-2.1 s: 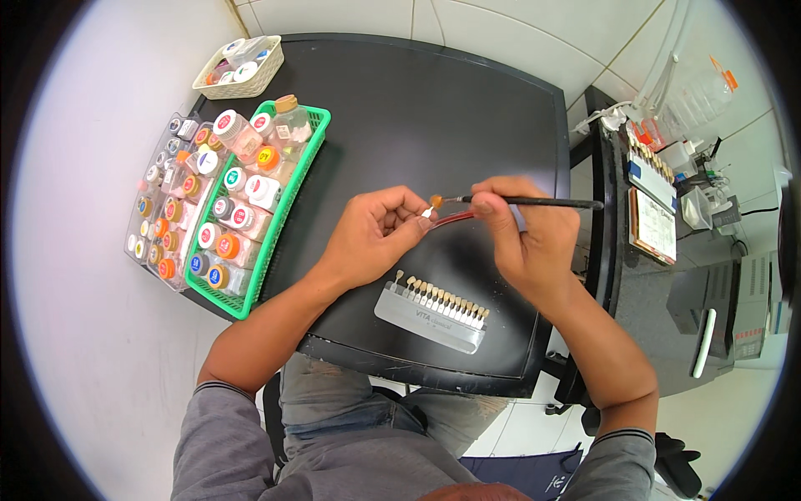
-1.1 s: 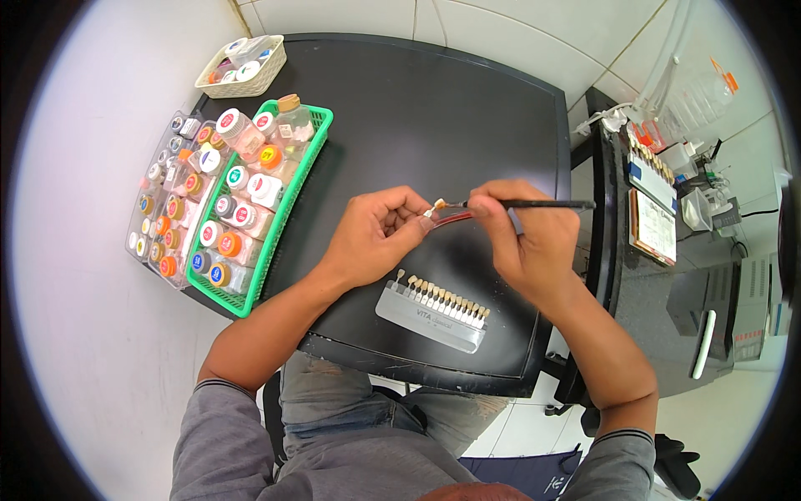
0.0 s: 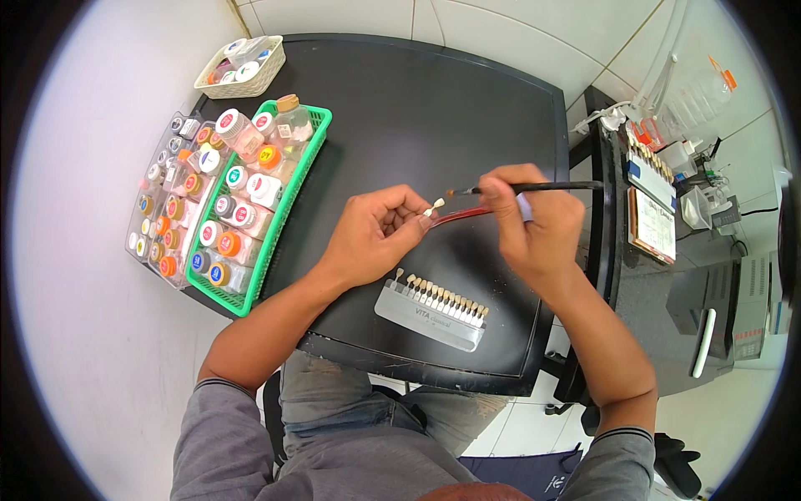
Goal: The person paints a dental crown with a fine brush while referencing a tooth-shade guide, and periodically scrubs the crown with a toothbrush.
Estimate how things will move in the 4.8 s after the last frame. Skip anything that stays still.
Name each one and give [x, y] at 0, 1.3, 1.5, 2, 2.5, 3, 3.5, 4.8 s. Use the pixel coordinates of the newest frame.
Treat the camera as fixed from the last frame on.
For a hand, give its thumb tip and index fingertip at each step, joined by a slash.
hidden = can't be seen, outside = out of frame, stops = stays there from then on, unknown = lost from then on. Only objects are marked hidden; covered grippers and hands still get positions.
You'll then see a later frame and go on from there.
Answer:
black-handled fine paintbrush: [526, 187] [538, 184] [538, 178] [546, 186] [532, 191] [520, 185] [526, 181] [521, 189]
single tooth shade tab on a metal stem: [432, 209] [438, 208] [438, 209] [441, 211] [441, 216] [440, 220] [443, 222] [434, 219]
right hand: [482, 185]/[485, 186] [503, 182]/[491, 188] [498, 176]/[491, 182] [490, 183]/[487, 188] [477, 192]/[478, 194] [474, 192]/[477, 194] [473, 193]/[477, 195] [470, 200]/[475, 203]

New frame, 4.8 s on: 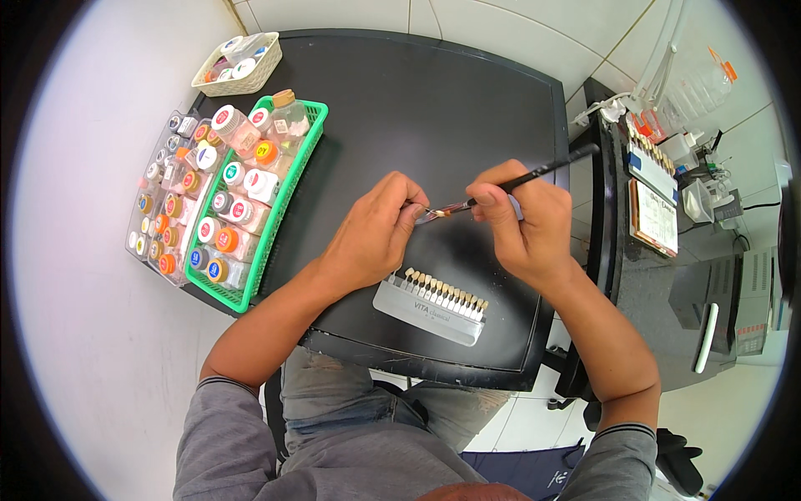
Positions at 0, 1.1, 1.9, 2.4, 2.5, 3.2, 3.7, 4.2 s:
black-handled fine paintbrush: [518, 180] [515, 203] [505, 190] [466, 200] [487, 167] [479, 189] [491, 179] [485, 183]
red-handled toothbrush: [456, 209] [456, 209] [456, 209] [450, 212] [473, 168] [450, 179] [465, 170] [456, 178]
single tooth shade tab on a metal stem: [432, 212] [432, 213] [428, 203] [402, 168] [398, 165] [402, 157] [400, 164] [408, 160]
left hand: [420, 206]/[417, 204] [420, 207]/[416, 210] [412, 195]/[409, 201] [397, 174]/[389, 175] [394, 173]/[385, 176] [391, 171]/[390, 173] [389, 171]/[385, 170] [384, 169]/[387, 162]
right hand: [467, 191]/[471, 195] [455, 214]/[470, 213] [465, 195]/[478, 195] [478, 199]/[471, 190] [496, 180]/[490, 167] [493, 191]/[484, 176] stops

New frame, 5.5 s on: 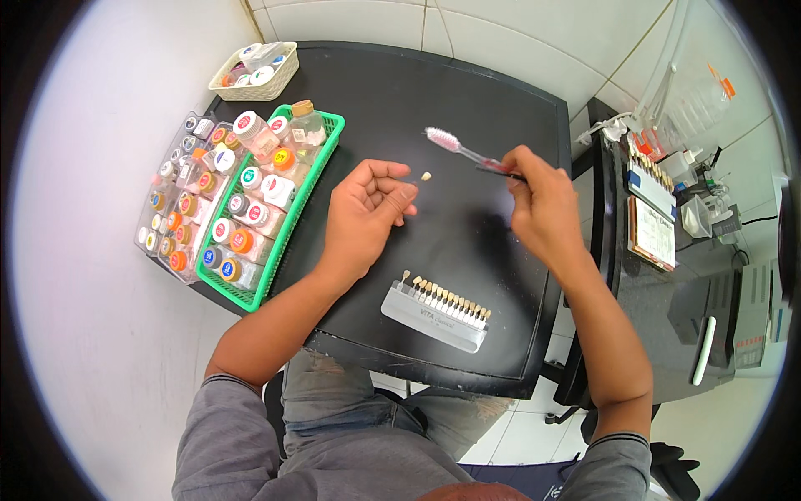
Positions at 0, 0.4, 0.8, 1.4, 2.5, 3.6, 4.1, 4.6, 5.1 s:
black-handled fine paintbrush: [511, 175] [496, 198] [496, 202] [505, 183] [527, 178] [524, 185] [522, 187] [523, 194] [514, 195]
red-handled toothbrush: [488, 163] [473, 190] [468, 195] [494, 185] [472, 192] stops
single tooth shade tab on a metal stem: [419, 179] [414, 184] [417, 182] [421, 179] [434, 209] [437, 212] [438, 220] stops
left hand: [410, 189]/[404, 175] [408, 190]/[387, 169] [409, 190]/[389, 169] [411, 185]/[409, 179] [431, 218]/[442, 205] [431, 221]/[444, 207] [432, 229]/[447, 212] stops
right hand: [515, 185]/[508, 175] [498, 203]/[494, 193] [497, 205]/[494, 193] [507, 195]/[507, 186] [500, 177]/[488, 186] [480, 192]/[481, 194] stops

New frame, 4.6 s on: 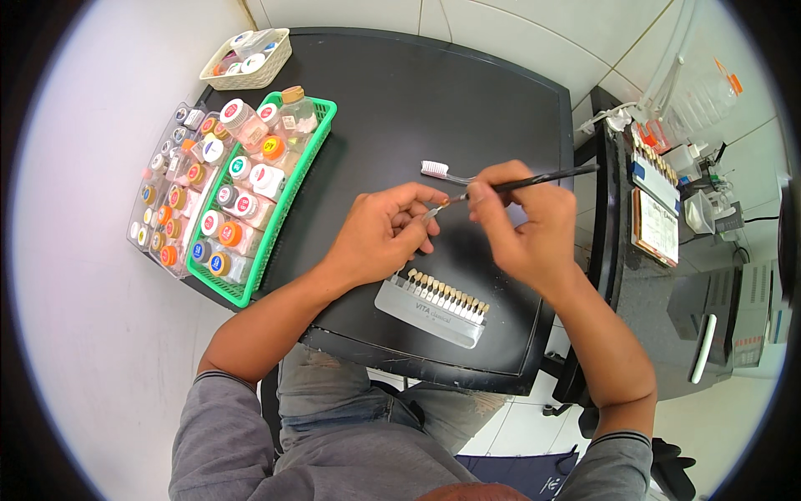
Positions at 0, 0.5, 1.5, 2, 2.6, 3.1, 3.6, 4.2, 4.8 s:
black-handled fine paintbrush: [523, 183] [513, 184] [483, 190] [482, 205] [521, 184] [526, 185] [522, 190] [512, 182] [521, 188]
left hand: [427, 220]/[443, 202] [424, 217]/[444, 202] [429, 212]/[433, 179] [434, 214]/[436, 205] [425, 208]/[430, 199] [426, 210]/[432, 204] stops
right hand: [474, 185]/[476, 187] [475, 183]/[479, 185] [466, 199]/[456, 178] [458, 204]/[453, 188] [473, 183]/[470, 184] [468, 188]/[468, 187] [465, 192]/[465, 191] [470, 187]/[470, 187] [465, 193]/[465, 193]

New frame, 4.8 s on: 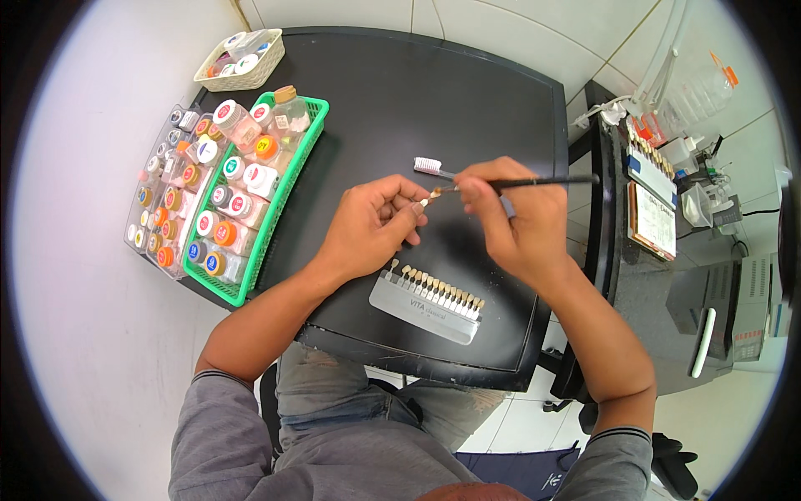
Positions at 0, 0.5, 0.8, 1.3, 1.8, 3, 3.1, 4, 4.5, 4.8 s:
black-handled fine paintbrush: [516, 183] [506, 186] [518, 170] [448, 230] [451, 243] [439, 236] [442, 234] [453, 230] [461, 255] [449, 259]
single tooth shade tab on a metal stem: [427, 200] [429, 197] [416, 182] [392, 366] [400, 355] [402, 352] [401, 352] [405, 348] [410, 357] [411, 356]
left hand: [423, 207]/[427, 203] [423, 211]/[435, 192] [412, 194]/[420, 176] [379, 356]/[381, 357] [383, 349]/[385, 349] [386, 346]/[389, 344] [385, 346]/[389, 344] [388, 341]/[395, 338] [392, 348]/[395, 346] [394, 349]/[399, 341]
right hand: [459, 188]/[459, 189] [458, 188]/[459, 187] [470, 172]/[466, 179] [407, 256]/[412, 255] [404, 268]/[413, 262] [406, 260]/[413, 258] [405, 262]/[413, 260] [410, 258]/[418, 256] [410, 273]/[417, 272] [410, 272]/[419, 272]

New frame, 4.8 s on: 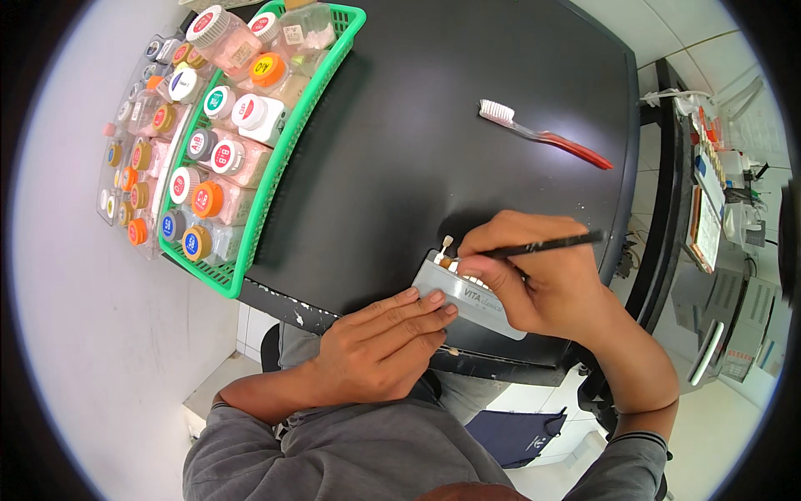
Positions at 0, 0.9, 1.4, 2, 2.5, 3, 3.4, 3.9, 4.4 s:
black-handled fine paintbrush: [523, 249] [547, 240] [536, 203] [515, 224] [523, 231] [527, 238] [554, 216] [503, 212] [511, 189]
single tooth shade tab on a metal stem: [449, 349] [447, 346] [448, 348] [445, 348] [446, 348] [447, 347] [446, 349] [441, 244] [463, 238]
grey VITA tooth-shade guide: [472, 294] [472, 294] [476, 292] [475, 293] [473, 294] [473, 295] [478, 295] [486, 307] [482, 296]
left hand: [430, 339]/[436, 330] [428, 338]/[433, 334] [424, 338]/[429, 340] [424, 338]/[429, 338] [422, 337]/[429, 338] [422, 337]/[430, 338] [423, 338]/[431, 338] [433, 269]/[421, 249] [438, 296]/[423, 232]
right hand: [470, 259]/[481, 260] [476, 251]/[484, 250] [478, 240]/[480, 240] [493, 265]/[501, 262] [468, 263]/[485, 259] [463, 261]/[481, 257] [487, 237]/[497, 232] [477, 248]/[459, 228] [478, 218]/[487, 199]

